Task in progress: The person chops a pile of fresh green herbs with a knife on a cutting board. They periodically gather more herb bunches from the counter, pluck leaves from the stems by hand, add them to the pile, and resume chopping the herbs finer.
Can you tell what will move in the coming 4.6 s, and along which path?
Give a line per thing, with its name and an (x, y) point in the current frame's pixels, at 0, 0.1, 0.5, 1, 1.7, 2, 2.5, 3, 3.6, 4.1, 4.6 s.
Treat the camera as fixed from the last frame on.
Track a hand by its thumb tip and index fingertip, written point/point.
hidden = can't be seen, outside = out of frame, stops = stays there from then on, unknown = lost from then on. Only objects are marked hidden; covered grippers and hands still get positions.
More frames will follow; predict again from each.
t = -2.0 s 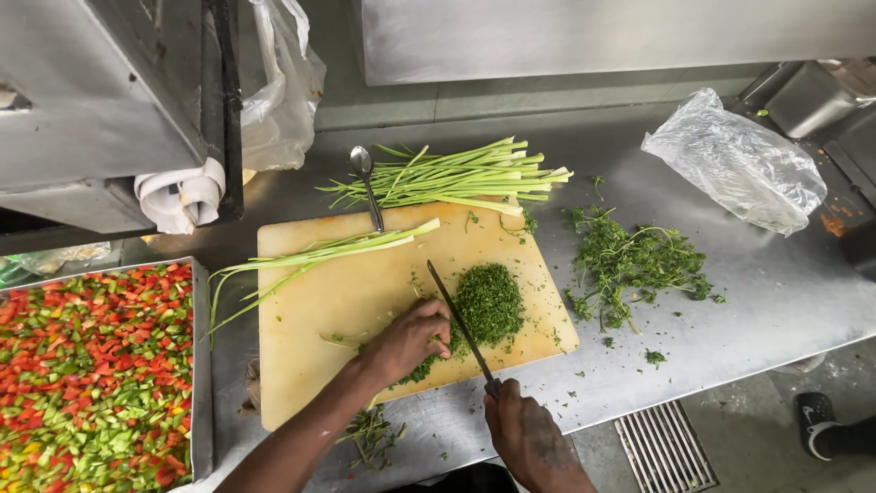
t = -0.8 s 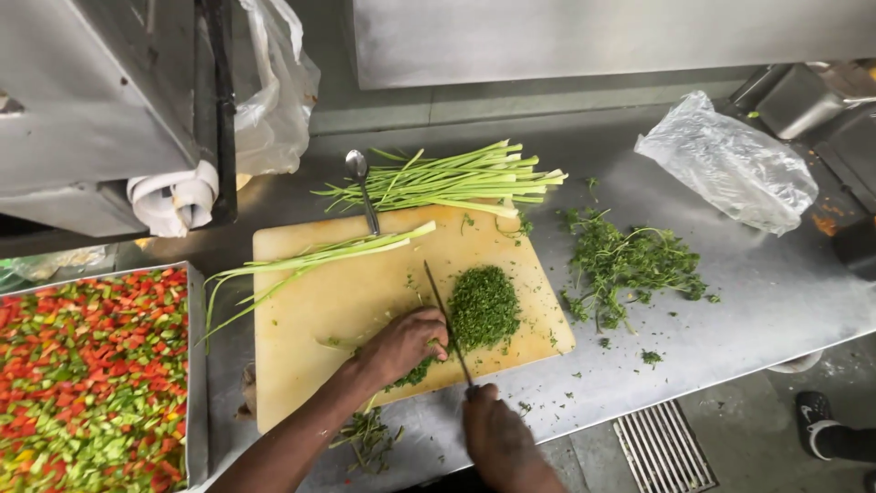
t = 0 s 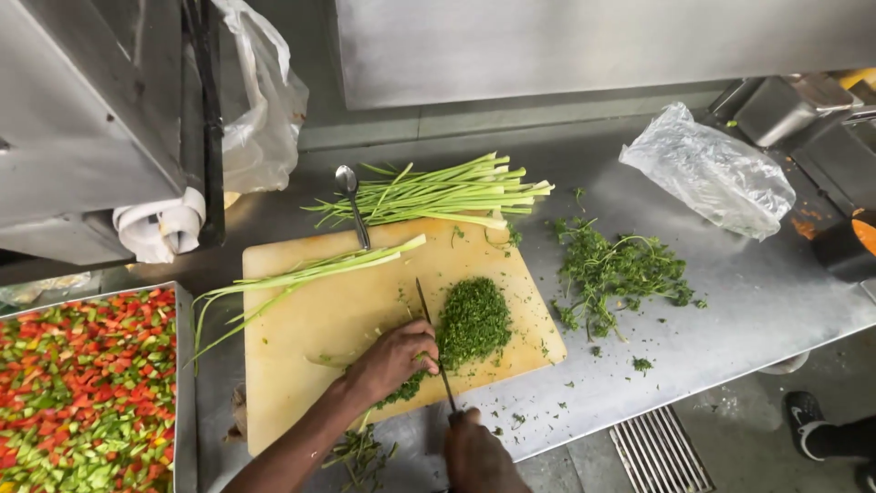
bunch of fresh green herbs: (407, 382) (407, 377) (417, 381) (422, 380) (417, 389) (421, 383) (419, 380) (425, 378) (424, 385) (423, 375) (424, 378)
right hand: (456, 430)/(469, 427) (456, 427)/(479, 406) (468, 412)/(486, 387) (469, 434)/(486, 416) (463, 421)/(487, 403) (461, 428)/(476, 428) (453, 428)/(464, 424) (471, 425)/(482, 422) (456, 425)/(481, 409) (472, 417)/(483, 398) (458, 425)/(481, 404)

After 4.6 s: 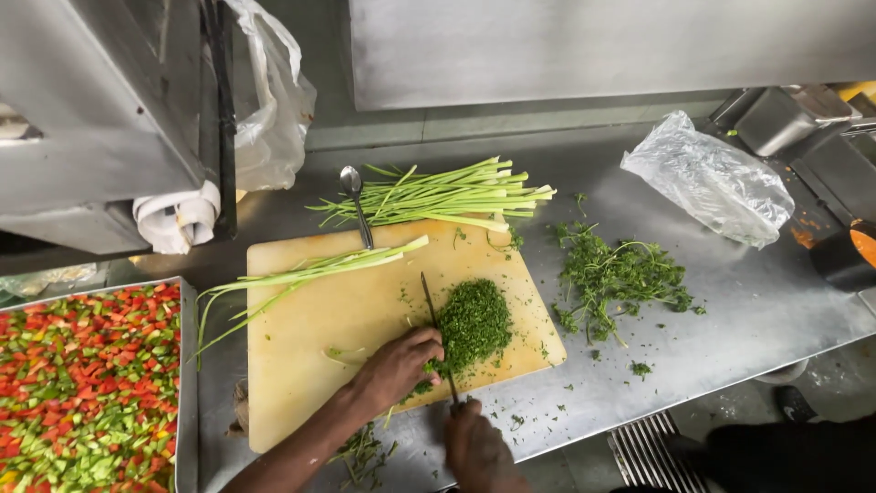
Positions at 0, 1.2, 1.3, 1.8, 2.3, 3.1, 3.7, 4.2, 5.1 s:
long kitchen knife with black handle: (442, 346) (453, 342) (458, 355) (450, 357) (452, 359) (448, 340) stops
bunch of fresh green herbs: (424, 378) (432, 374) (436, 372) (429, 375) (432, 374) (434, 372) (434, 371) (439, 370) (440, 367)
right hand: (457, 426)/(480, 406) (473, 404)/(478, 420) (488, 403)/(478, 415) (585, 335)/(579, 296) (660, 328)/(652, 301) (665, 349)/(646, 320) (667, 353)/(647, 324) (667, 359)/(668, 313) (762, 358)/(735, 327)

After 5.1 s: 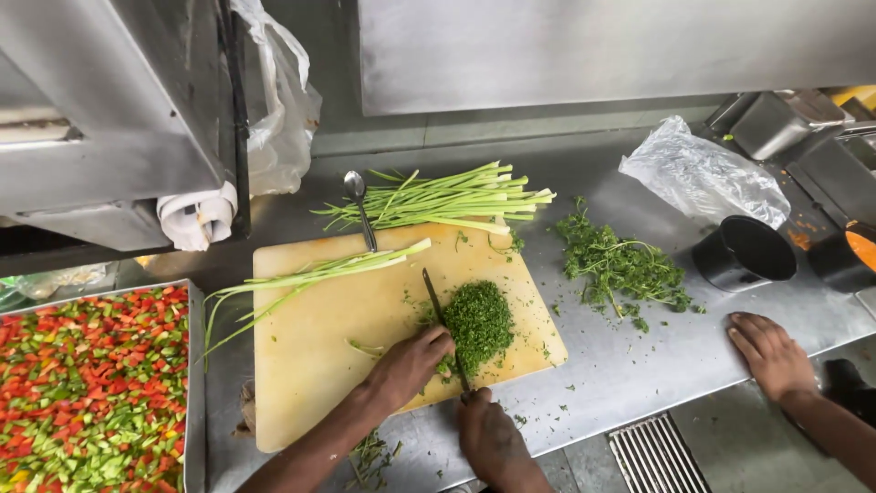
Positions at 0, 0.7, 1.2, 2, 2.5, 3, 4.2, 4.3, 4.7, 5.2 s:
left hand: (432, 368)/(444, 359) (432, 366)/(445, 358) (446, 377)/(447, 361) (433, 363)/(439, 364) (437, 366)/(440, 368) (450, 375)/(439, 366) (446, 369)/(443, 356) (445, 369)/(437, 357) (435, 365)/(436, 361) (438, 372)/(436, 368)
right hand: (759, 358)/(732, 328) (745, 359)/(732, 331) (711, 355)/(706, 326) (467, 414)/(486, 397) (457, 424)/(478, 404) (463, 410)/(486, 391) (462, 405)/(491, 397) (464, 416)/(488, 402) (466, 442)/(490, 430) (459, 413)/(481, 391)

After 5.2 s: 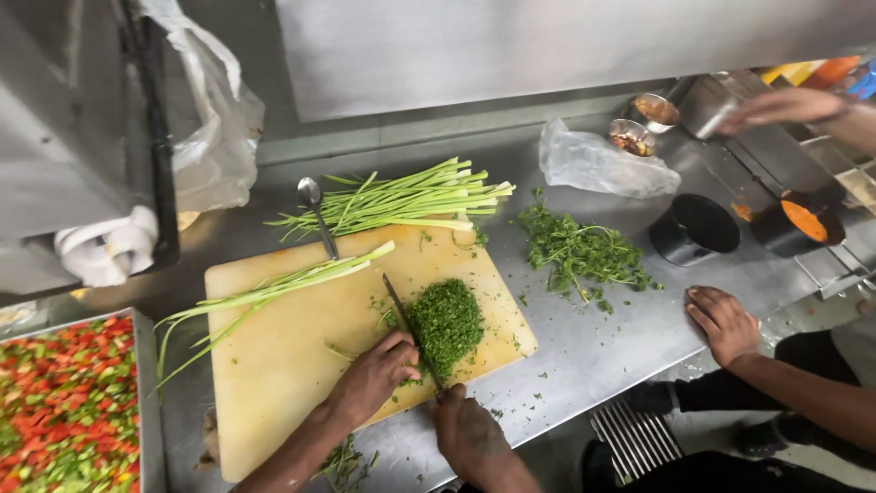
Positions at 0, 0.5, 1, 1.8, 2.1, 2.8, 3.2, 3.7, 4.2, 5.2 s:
long kitchen knife with black handle: (416, 341) (427, 348) (425, 346) (419, 351) (419, 343) (418, 350) (420, 345) (417, 343) (432, 299) (417, 304)
right hand: (440, 414)/(460, 390) (445, 420)/(471, 396) (441, 411)/(467, 398) (448, 428)/(461, 408) (439, 425)/(458, 395) (446, 422)/(461, 401) (439, 414)/(465, 389) (437, 413)/(466, 389) (423, 381)/(440, 372) (420, 380)/(439, 369)

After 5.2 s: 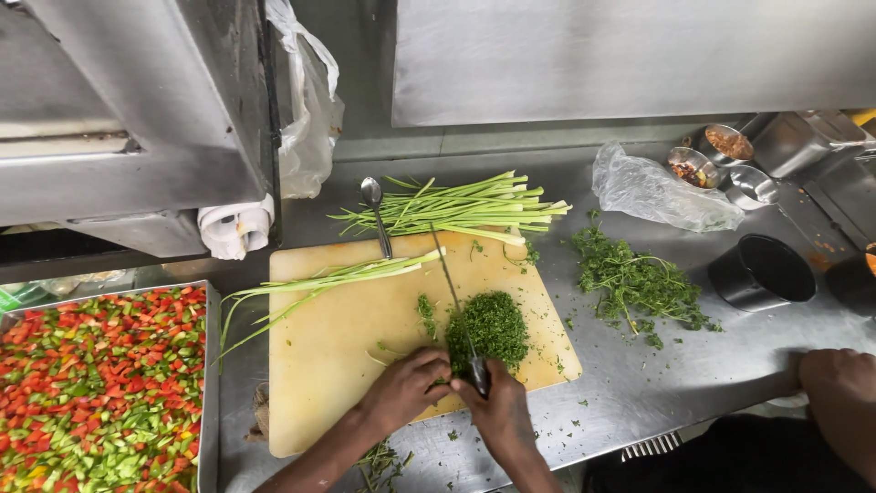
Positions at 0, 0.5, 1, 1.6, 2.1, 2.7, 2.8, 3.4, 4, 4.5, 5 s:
long kitchen knife with black handle: (458, 310) (467, 379) (460, 373) (452, 349) (452, 363) (458, 355) (462, 365) (448, 357) stops
left hand: (451, 396)/(444, 382) (453, 392)/(443, 383) (453, 390)/(445, 383) (458, 392)/(448, 380) (454, 392)/(447, 384) (454, 384)/(449, 377) (446, 381)/(446, 377) (448, 385)/(445, 380) (442, 385)/(444, 378) (445, 390)/(443, 380) (438, 384)/(442, 384)
right hand: (455, 384)/(474, 376) (478, 456)/(496, 442) (475, 440)/(493, 423) (473, 416)/(499, 397) (477, 437)/(492, 441) (477, 419)/(504, 403) (471, 438)/(493, 417) (474, 426)/(493, 410) (469, 438)/(484, 439) (472, 435)/(482, 421) (470, 434)/(495, 411)

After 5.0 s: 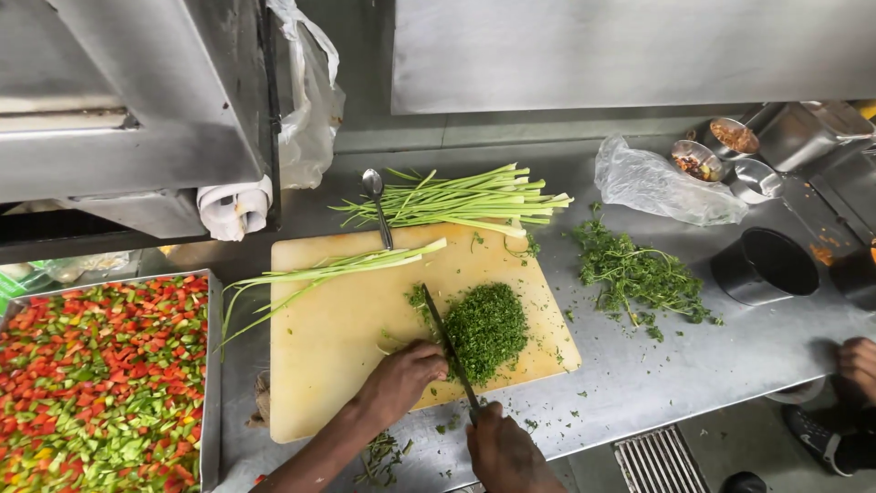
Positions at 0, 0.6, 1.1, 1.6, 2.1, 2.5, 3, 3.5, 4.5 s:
long kitchen knife with black handle: (453, 356) (441, 357) (465, 297) (497, 282) (552, 320) (443, 285) (532, 283) (460, 363) (452, 354)
right hand: (469, 428)/(495, 405) (456, 419)/(475, 408) (461, 381)/(483, 369) (474, 366)/(488, 359) (526, 416)/(553, 410) (457, 357)/(464, 342) (504, 370)/(521, 366) (480, 432)/(494, 435) (471, 431)/(494, 406)

